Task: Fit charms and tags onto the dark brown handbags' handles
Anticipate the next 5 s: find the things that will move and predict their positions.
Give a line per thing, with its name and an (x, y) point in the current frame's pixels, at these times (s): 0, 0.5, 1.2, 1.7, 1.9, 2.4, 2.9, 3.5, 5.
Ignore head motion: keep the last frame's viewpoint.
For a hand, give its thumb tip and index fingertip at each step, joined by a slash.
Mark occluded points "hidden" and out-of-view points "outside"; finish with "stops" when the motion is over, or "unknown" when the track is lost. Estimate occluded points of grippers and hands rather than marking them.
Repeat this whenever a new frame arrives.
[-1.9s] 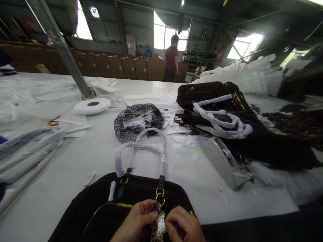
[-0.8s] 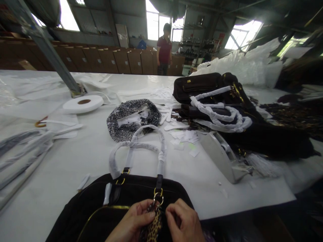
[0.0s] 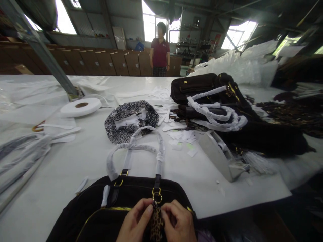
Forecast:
leopard-print tag: (156, 224) (160, 223) (153, 225) (152, 222) (152, 221) (154, 218) (153, 219) (152, 222) (165, 217)
left hand: (154, 205)/(156, 202) (153, 204)/(157, 200) (155, 206)/(157, 200) (157, 201)/(153, 211) (155, 202)/(153, 211) (146, 196)/(143, 204) (140, 193)/(138, 185) (146, 200)/(145, 204) (161, 194)/(164, 191)
right hand: (165, 211)/(160, 217) (165, 208)/(159, 212) (161, 205)/(159, 214) (160, 203)/(156, 210) (160, 204)/(157, 210) (165, 209)/(165, 215) unknown

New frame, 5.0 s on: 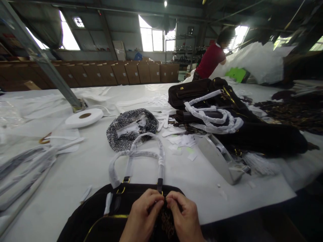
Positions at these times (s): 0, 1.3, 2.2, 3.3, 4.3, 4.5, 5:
leopard-print tag: (166, 223) (157, 224) (160, 221) (158, 225) (162, 220) stops
left hand: (161, 200)/(164, 198) (150, 190)/(150, 199) (158, 194)/(161, 197) (161, 193)/(158, 198) (167, 192)/(167, 197) (166, 193)/(167, 199) (167, 197)/(169, 206)
right hand: (169, 197)/(165, 204) (162, 194)/(160, 197) (163, 195)/(161, 195) (164, 196)/(162, 196) (172, 191)/(170, 186) (170, 193)/(169, 195) (168, 194)/(167, 197)

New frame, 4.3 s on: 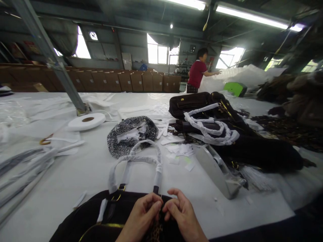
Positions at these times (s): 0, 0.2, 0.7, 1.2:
left hand: (162, 200)/(163, 207) (162, 201)/(162, 208) (163, 206)/(164, 216) (161, 206)/(163, 217)
right hand: (168, 200)/(166, 195) (166, 202)/(165, 205) (163, 203)/(162, 206) (161, 205)/(161, 210)

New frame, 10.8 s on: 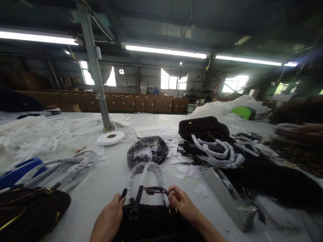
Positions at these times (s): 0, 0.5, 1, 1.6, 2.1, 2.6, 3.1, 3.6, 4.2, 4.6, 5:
dark brown handbag with wrapped handles: (150, 223) (153, 227) (155, 231) (148, 236) (144, 237) stops
leopard-print tag: (152, 191) (179, 210) stops
small white wrapping paper: hidden hidden (204, 184) (134, 205) (132, 204) (127, 206) (119, 221) (118, 220) (114, 220) (113, 222) (115, 220)
right hand: (169, 195)/(165, 198) (196, 207)/(191, 202) (204, 186)/(202, 186) (132, 198)/(133, 206) (131, 197)/(135, 202) (127, 198)/(128, 203) (120, 213)/(119, 219) (121, 222)/(116, 221) (114, 219)/(114, 215) (115, 221)/(113, 227) (118, 225)/(114, 228)

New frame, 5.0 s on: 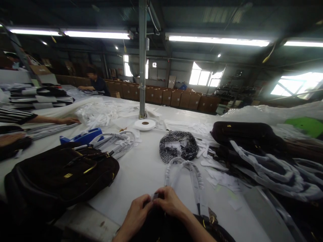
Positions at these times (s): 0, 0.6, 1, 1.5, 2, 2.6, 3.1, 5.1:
dark brown handbag with wrapped handles: (182, 226) (182, 226) (182, 226) (182, 226) (182, 226) (179, 230) (180, 228) (196, 220)
small white wrapping paper: (154, 197) (156, 197) (160, 196) (159, 200) (161, 197) (162, 189) (148, 196) hidden
left hand: (154, 200)/(151, 209) (155, 201)/(156, 205) (155, 204)/(158, 206) (155, 207)/(160, 200) (161, 201)/(161, 209) (161, 198)/(158, 203) (153, 201)/(150, 210) unknown
right hand: (157, 203)/(153, 204) (159, 200)/(155, 203) (160, 199)/(156, 203) (159, 198)/(158, 202) (160, 195)/(158, 198) (170, 211)/(174, 207) (179, 201)/(179, 203) unknown

